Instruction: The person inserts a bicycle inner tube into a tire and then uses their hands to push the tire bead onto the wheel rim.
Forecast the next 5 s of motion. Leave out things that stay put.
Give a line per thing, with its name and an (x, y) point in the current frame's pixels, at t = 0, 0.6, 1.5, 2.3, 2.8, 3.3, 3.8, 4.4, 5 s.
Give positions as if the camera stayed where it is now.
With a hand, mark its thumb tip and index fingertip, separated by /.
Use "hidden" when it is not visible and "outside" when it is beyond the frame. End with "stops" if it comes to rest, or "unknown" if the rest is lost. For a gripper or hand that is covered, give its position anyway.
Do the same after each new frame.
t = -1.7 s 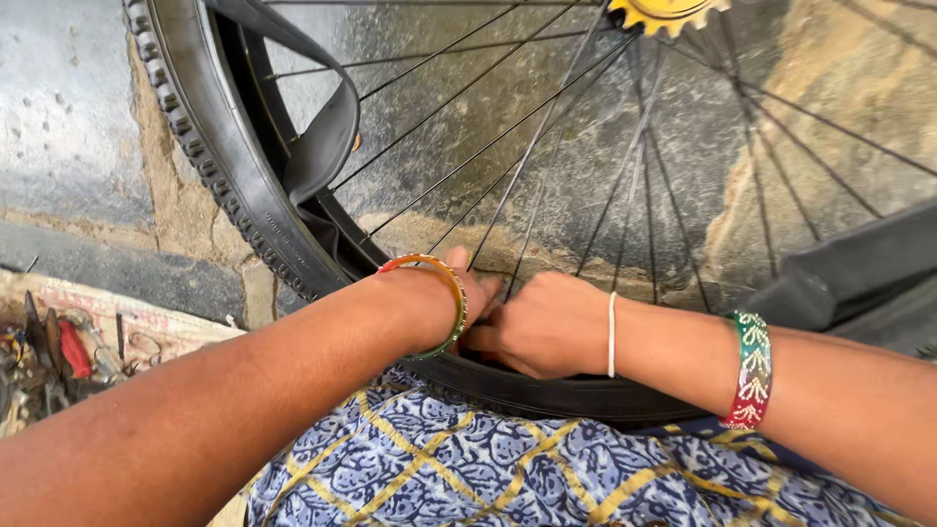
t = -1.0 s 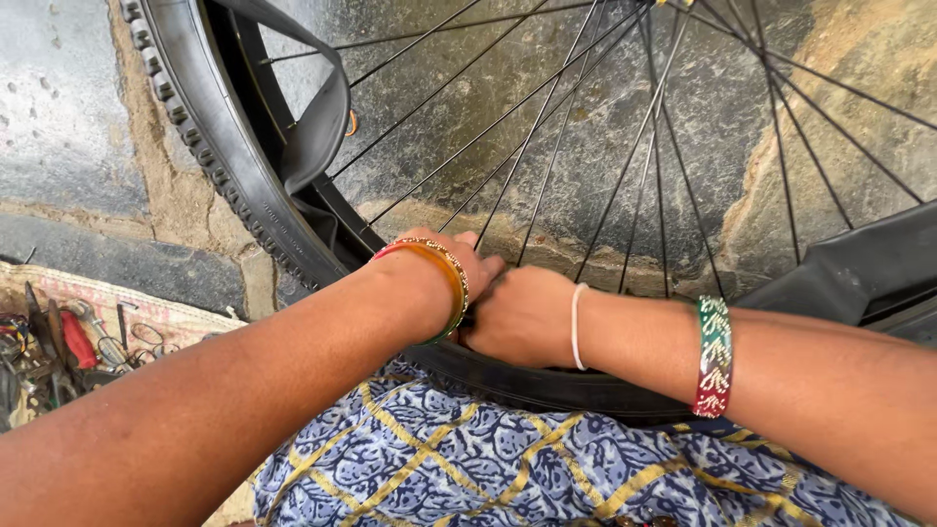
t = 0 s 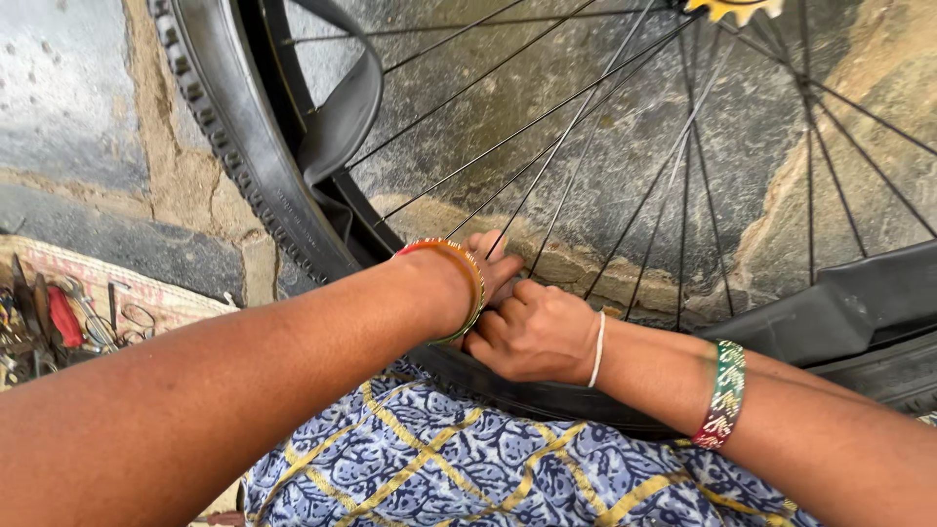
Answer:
black rubber inner tube: (341, 124) (341, 140) (332, 140) (351, 150) (341, 155) stops
spoked bicycle wheel with black tire: (586, 179) (564, 181) (586, 186) (590, 195) (580, 193) (572, 201) (573, 206) (575, 212) (565, 216)
left hand: (453, 343)/(513, 272) (447, 340)/(515, 263) (431, 340)/(513, 257) (459, 363)/(537, 259) (457, 361)/(526, 265) (458, 366)/(519, 269) (456, 365)/(509, 281) (461, 366)/(530, 263) (451, 367)/(529, 268)
right hand: (481, 342)/(499, 337) (498, 340)/(496, 328) (484, 355)/(456, 339) (517, 364)/(477, 351) (535, 364)/(482, 345) (529, 377)/(523, 359) (530, 376)/(505, 355) (534, 377)/(514, 355) (528, 376)/(514, 363)

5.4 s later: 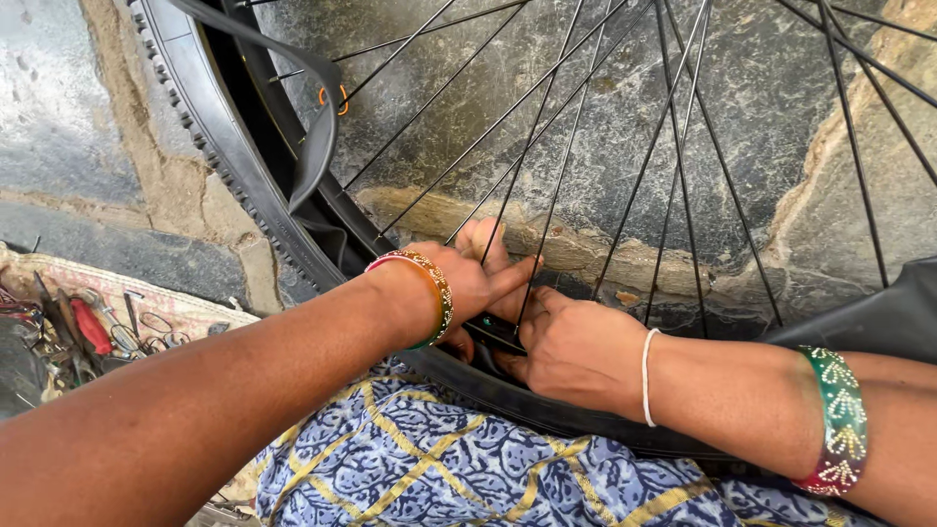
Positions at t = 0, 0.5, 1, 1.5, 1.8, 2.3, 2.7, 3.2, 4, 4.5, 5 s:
black rubber inner tube: (315, 152) (314, 152) (296, 152) (311, 151) (303, 147) (303, 153) (308, 155) (310, 146) (317, 142) (331, 141) (320, 149)
left hand: (459, 359)/(531, 260) (466, 359)/(516, 279) (463, 361)/(531, 283) (467, 346)/(527, 280) (461, 356)/(525, 279) (473, 351)/(523, 286) (474, 352)/(516, 281) (453, 368)/(534, 246) (450, 359)/(528, 258) stops
right hand: (543, 372)/(528, 356) (551, 377)/(502, 353) (539, 374)/(528, 355) (537, 374)/(495, 346) (535, 373)/(502, 351) (543, 379)/(535, 365) (539, 376)/(525, 360) (533, 372)/(532, 362) (531, 371)/(508, 349) (538, 363)/(510, 341) (534, 375)/(492, 348)

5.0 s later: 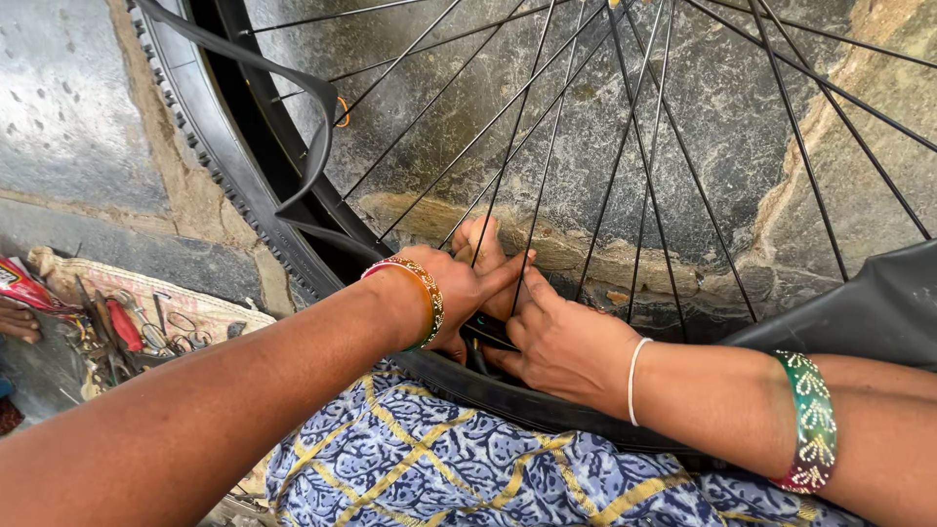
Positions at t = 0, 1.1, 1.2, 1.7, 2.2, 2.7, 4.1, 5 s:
spoked bicycle wheel with black tire: (545, 202) (549, 199) (550, 199) (551, 200) (553, 199) (551, 196) (557, 192) (576, 198)
left hand: (457, 367)/(527, 259) (458, 372)/(536, 250) (458, 372)/(538, 252) (462, 370)/(525, 258) (461, 365)/(522, 263) (453, 370)/(509, 277) (445, 358)/(520, 263) (461, 341)/(537, 268)
right hand: (529, 371)/(488, 345) (535, 367)/(487, 344) (535, 366)/(492, 342) (524, 371)/(486, 343) (526, 358)/(503, 345) (516, 365)/(493, 351) (475, 456)/(448, 424) (512, 481)/(489, 417)

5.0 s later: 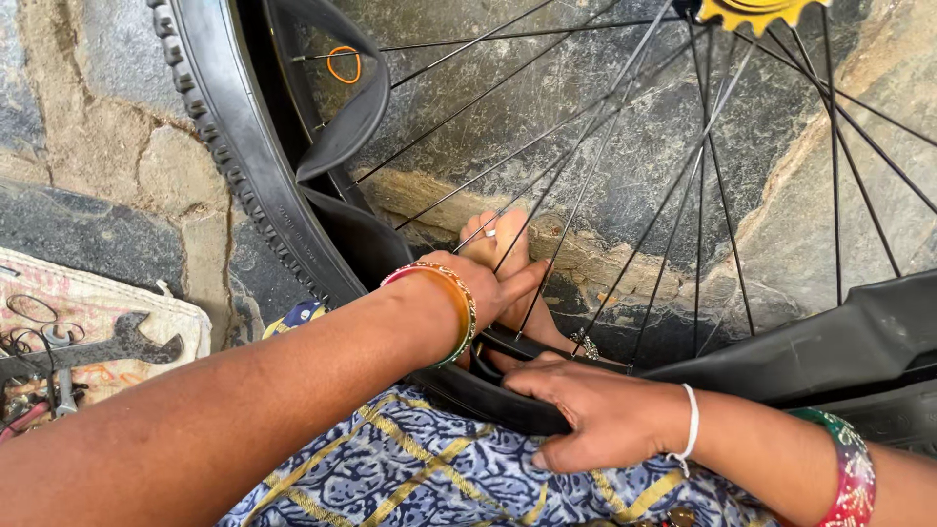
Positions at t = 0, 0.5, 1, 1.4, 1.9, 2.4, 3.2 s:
left hand: (470, 332)/(552, 264) (461, 366)/(545, 263) (459, 370)/(542, 268) (461, 368)/(538, 273) (459, 369)/(538, 274) (461, 367)/(535, 275) (462, 359)/(533, 280)
right hand: (542, 467)/(506, 406) (559, 457)/(514, 411) (564, 445)/(526, 427) (552, 449)/(524, 423) (563, 448)/(523, 416) (515, 445)/(526, 399) (539, 435)/(517, 401)

